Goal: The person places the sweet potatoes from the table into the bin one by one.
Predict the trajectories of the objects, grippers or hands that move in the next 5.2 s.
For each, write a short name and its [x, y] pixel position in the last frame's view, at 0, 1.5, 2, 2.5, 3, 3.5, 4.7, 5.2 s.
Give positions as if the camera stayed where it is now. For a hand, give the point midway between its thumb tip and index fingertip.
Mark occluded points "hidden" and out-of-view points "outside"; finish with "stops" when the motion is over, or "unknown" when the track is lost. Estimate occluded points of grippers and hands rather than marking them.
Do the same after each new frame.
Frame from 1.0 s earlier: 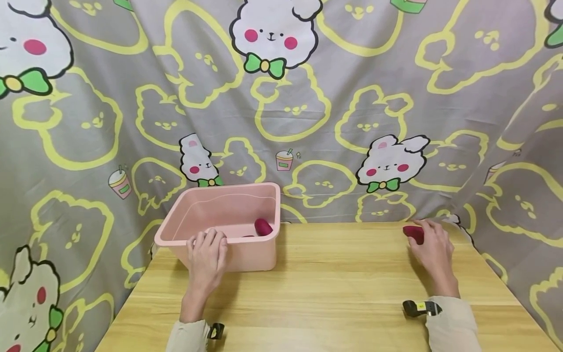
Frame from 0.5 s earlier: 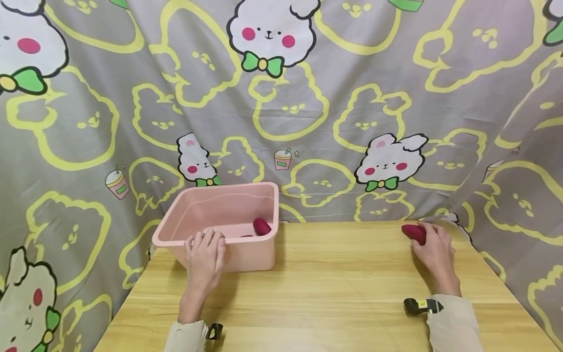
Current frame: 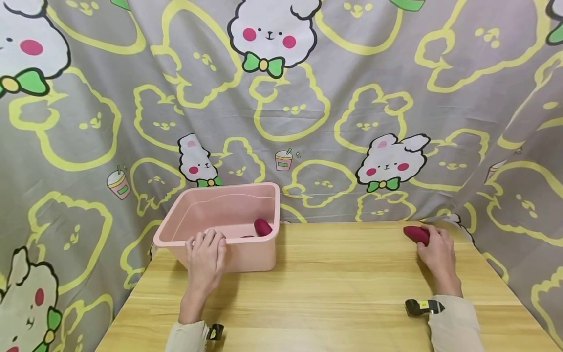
purple sweet potato: [419, 235] [424, 225] [424, 218] [425, 212] [425, 207] [422, 205] [406, 202] [392, 203]
right hand: [425, 235] [430, 225] [432, 219] [433, 214] [434, 208] [431, 206] [413, 203] [398, 204]

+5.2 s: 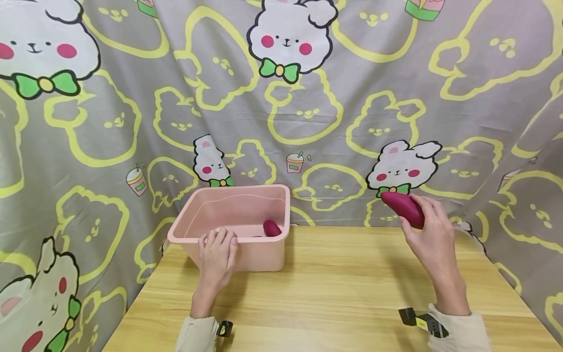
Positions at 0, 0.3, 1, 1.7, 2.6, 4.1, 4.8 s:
purple sweet potato: [403, 207] [392, 207] [371, 207] [353, 206] [328, 206] [281, 207] [264, 215]
right hand: [409, 209] [399, 209] [377, 209] [358, 208] [331, 208] [285, 209] [266, 216]

